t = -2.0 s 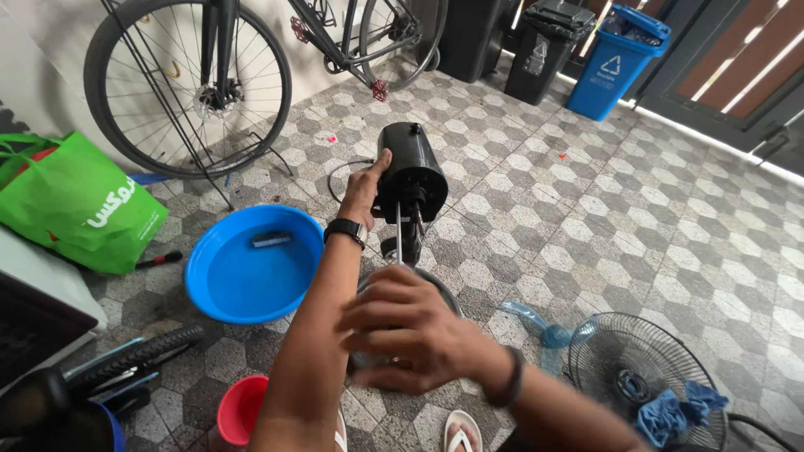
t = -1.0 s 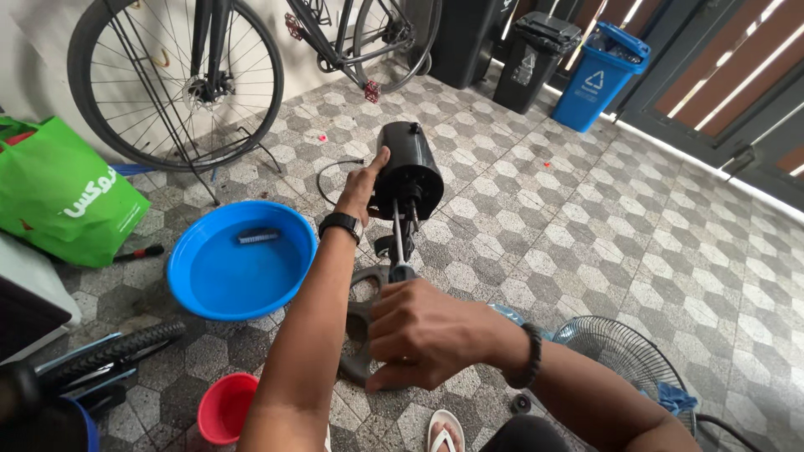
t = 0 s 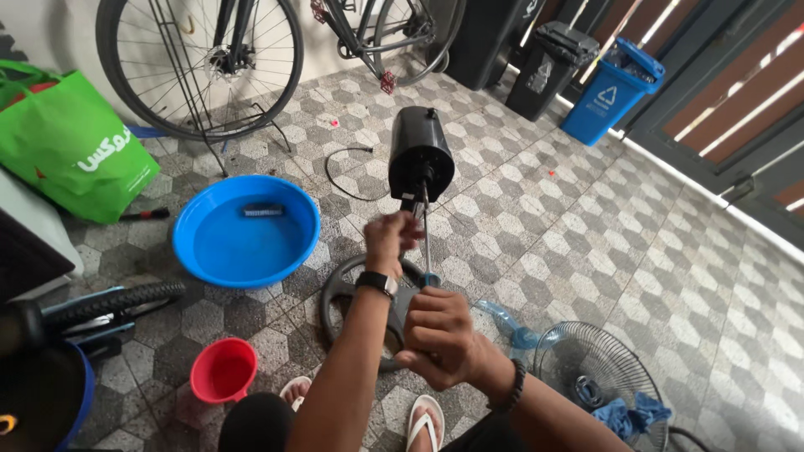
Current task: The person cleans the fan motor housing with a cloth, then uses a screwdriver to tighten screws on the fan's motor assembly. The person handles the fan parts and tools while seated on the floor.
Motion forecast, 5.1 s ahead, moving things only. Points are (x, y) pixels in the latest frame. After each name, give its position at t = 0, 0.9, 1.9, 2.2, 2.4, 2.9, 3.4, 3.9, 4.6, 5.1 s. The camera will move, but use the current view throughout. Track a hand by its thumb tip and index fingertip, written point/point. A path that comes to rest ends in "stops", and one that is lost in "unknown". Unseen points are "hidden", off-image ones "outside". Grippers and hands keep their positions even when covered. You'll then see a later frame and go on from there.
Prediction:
screwdriver with dark teal handle: (428, 276) (414, 268) (408, 255) (412, 242) (418, 240) (423, 228) (417, 244) (457, 265) (495, 256) (540, 278)
black fan stand with motor housing: (421, 166) (420, 172) (412, 164) (427, 164) (428, 164) (429, 165) (432, 168) (427, 166) (419, 161) (415, 193)
left hand: (401, 212)/(410, 215) (415, 207)/(424, 203) (394, 126)/(367, 122) (444, 143)/(416, 114) (443, 145)/(416, 116) (444, 143)/(416, 115) (445, 144)/(419, 114) (432, 148)/(411, 122) (422, 218)/(405, 213) (419, 243)/(400, 243)
right hand: (397, 353)/(426, 350) (394, 340)/(413, 337) (375, 329)/(409, 330) (377, 315)/(404, 313) (376, 315)/(409, 316) (389, 297)/(393, 281) (373, 306)/(396, 310) (420, 332)/(429, 339) (494, 322)/(477, 313) (584, 334)/(523, 320)

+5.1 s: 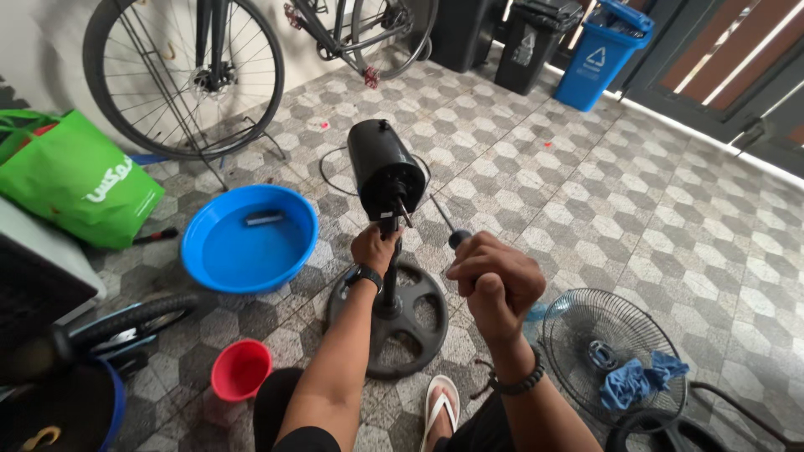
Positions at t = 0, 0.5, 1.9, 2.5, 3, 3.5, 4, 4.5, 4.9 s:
screwdriver with dark teal handle: (457, 236) (467, 279) (483, 275) (461, 283) (464, 284) (471, 277) (471, 287) (465, 288) (462, 289)
black fan stand with motor housing: (388, 181) (393, 189) (396, 192) (395, 192) (400, 196) (404, 198) (399, 199) (404, 200) (404, 202)
left hand: (398, 228)/(381, 231) (435, 228)/(449, 232) (409, 245)/(392, 243) (411, 139)/(394, 125) (415, 158)/(405, 148) (414, 156)/(403, 135) (402, 153)/(390, 137) (408, 154)/(398, 139) (408, 156)/(397, 138)
right hand: (491, 278)/(452, 276) (476, 311)/(458, 311) (488, 316)/(495, 276) (470, 324)/(475, 286) (468, 326)/(473, 289) (472, 316)/(479, 281) (471, 325)/(483, 282) (471, 330)/(480, 283) (469, 329)/(477, 285)

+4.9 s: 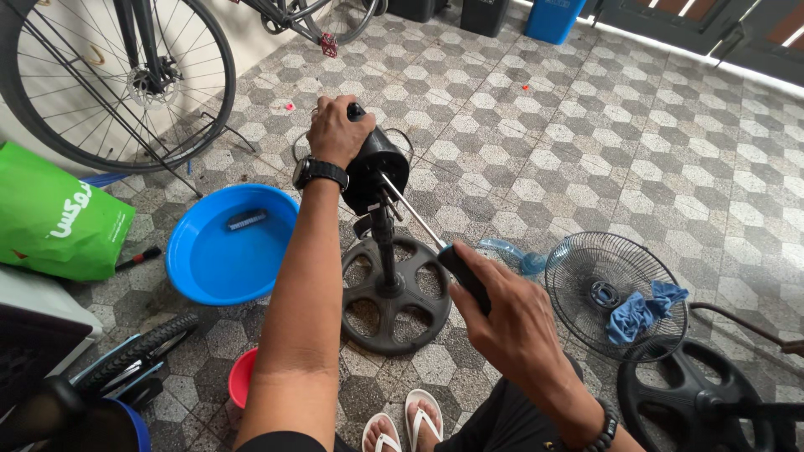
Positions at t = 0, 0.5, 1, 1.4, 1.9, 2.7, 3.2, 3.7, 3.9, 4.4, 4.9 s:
screwdriver with dark teal handle: (446, 252) (452, 247) (436, 248) (452, 246) (451, 239) (452, 237) (450, 238) (445, 239) (449, 237) (444, 234) (438, 233)
right hand: (459, 292)/(461, 245) (468, 268)/(460, 242) (442, 284)/(447, 238) (461, 271)/(461, 234) (456, 255)/(451, 222) (456, 278)/(447, 219) (463, 255)/(454, 218) (455, 258)/(449, 230) (457, 250)/(451, 213) (453, 250)/(440, 225) (454, 250)/(442, 228)

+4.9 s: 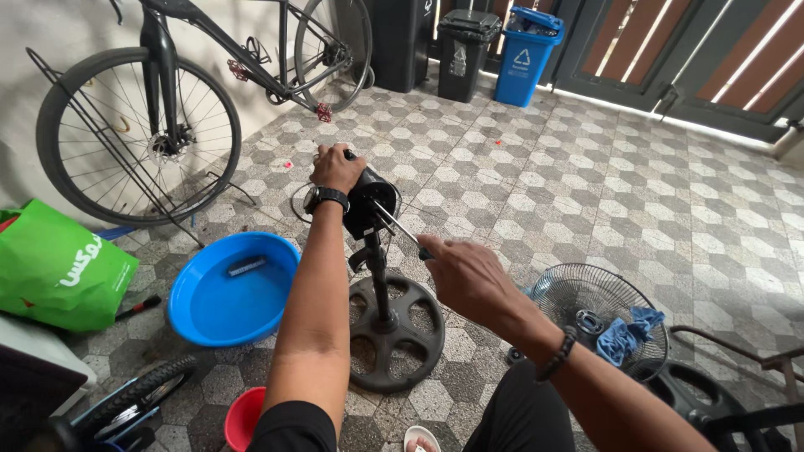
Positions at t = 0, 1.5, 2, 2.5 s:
screwdriver with dark teal handle: (422, 250) (422, 280) (416, 276) (415, 277)
right hand: (435, 262)/(425, 247) (426, 304)/(429, 266) (421, 296)/(425, 266) (424, 297)/(424, 270)

